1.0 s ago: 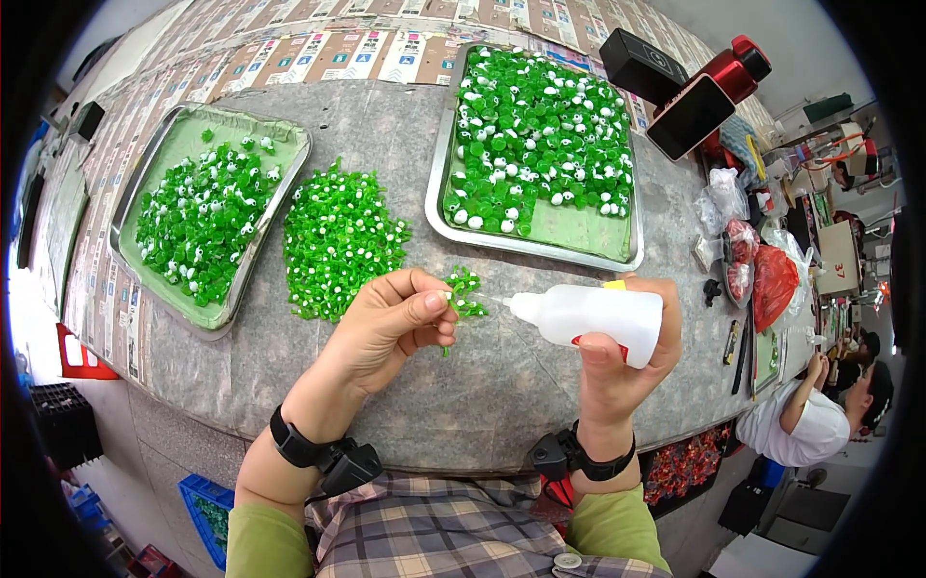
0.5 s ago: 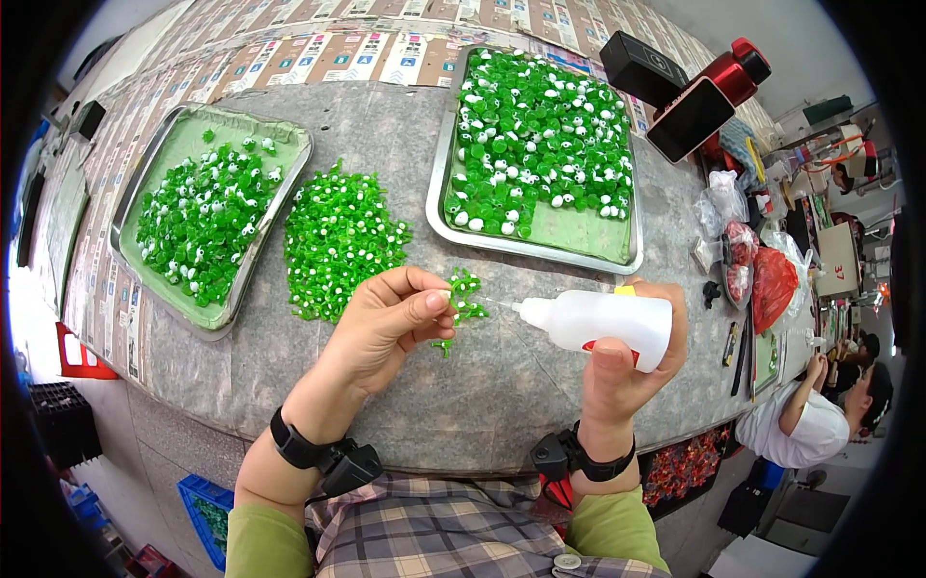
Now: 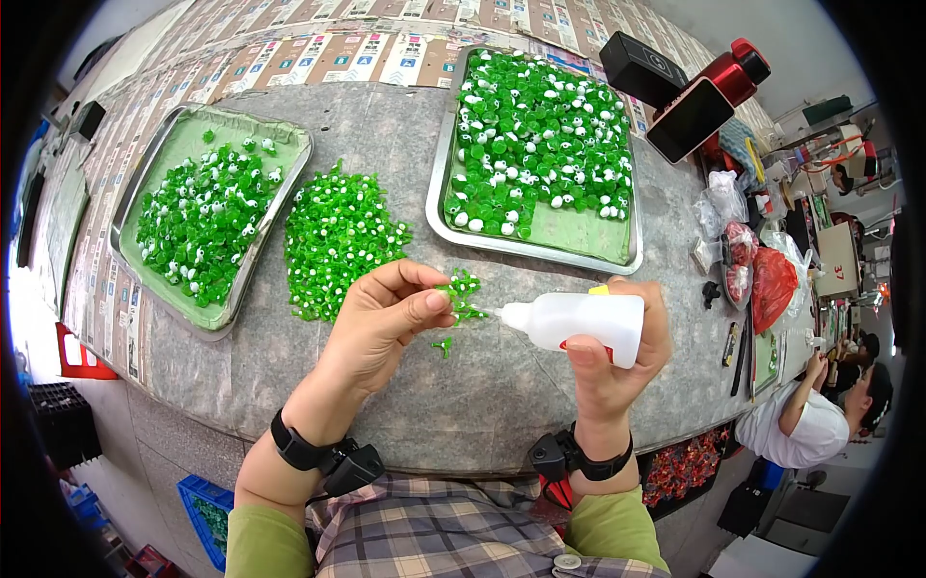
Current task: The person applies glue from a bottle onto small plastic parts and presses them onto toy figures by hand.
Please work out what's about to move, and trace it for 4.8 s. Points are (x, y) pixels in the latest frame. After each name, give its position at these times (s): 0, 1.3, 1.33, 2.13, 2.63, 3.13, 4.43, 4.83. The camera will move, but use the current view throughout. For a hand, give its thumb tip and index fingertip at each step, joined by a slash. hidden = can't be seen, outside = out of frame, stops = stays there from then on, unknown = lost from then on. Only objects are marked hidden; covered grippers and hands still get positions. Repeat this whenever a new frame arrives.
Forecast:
white plastic glue bottle: (579, 324) (645, 302) stops
small green plastic part: hidden (452, 286) (452, 286) (464, 312) (454, 303) (464, 304) (237, 202) hidden
green and white toy figure: hidden (529, 223) (528, 222) (477, 317) (472, 312) (480, 306) (231, 194) hidden
small green plastic part: (443, 345) (443, 345) (443, 345) (443, 345) (443, 345) (443, 345) (442, 345) (454, 330)
right hand: (557, 345)/(600, 303) (533, 233)/(541, 221) (531, 235)/(539, 222) (492, 322)/(485, 294) (484, 326)/(483, 298) (494, 319)/(495, 291) (461, 344)/(466, 323) (458, 345)/(468, 331)

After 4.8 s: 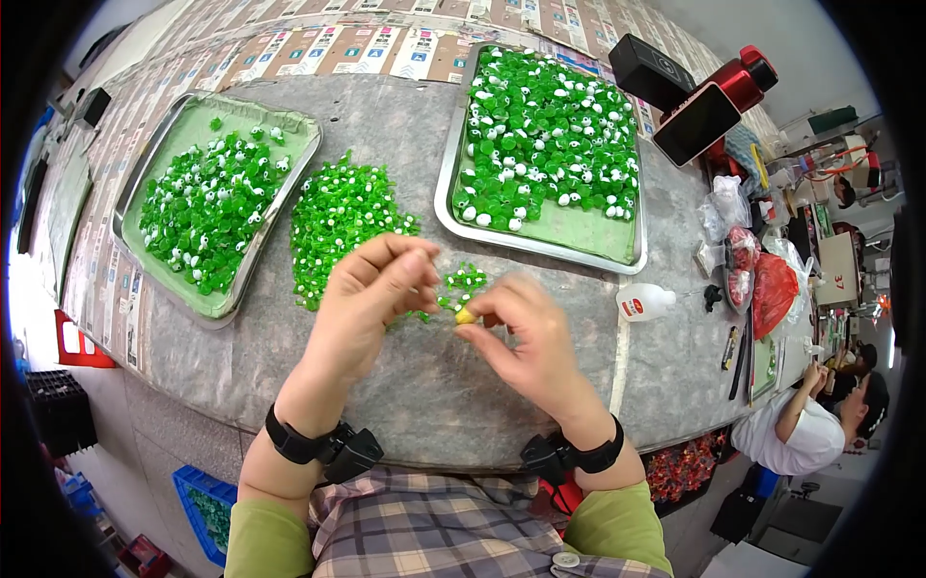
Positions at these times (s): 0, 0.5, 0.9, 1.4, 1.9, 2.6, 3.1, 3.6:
white plastic glue bottle: (644, 302) (644, 302) (644, 301) (680, 274) (605, 326) (607, 320) (612, 324) (597, 320)
small green plastic part: (462, 324) (457, 313) (441, 269) (454, 291) (462, 299) (465, 296) (460, 289) hidden
left hand: (401, 251)/(425, 245) (450, 290)/(463, 296) (423, 261)/(434, 254) (436, 283)/(451, 277) (448, 291)/(452, 289) (447, 290)/(450, 295) (445, 286)/(450, 283) unknown
right hand: (464, 338)/(475, 325) (568, 307)/(590, 288) (645, 310)/(667, 286) (667, 301)/(677, 255) (578, 363)/(631, 297) (582, 348)/(629, 296) (594, 351)/(634, 301) (574, 340)/(622, 292)

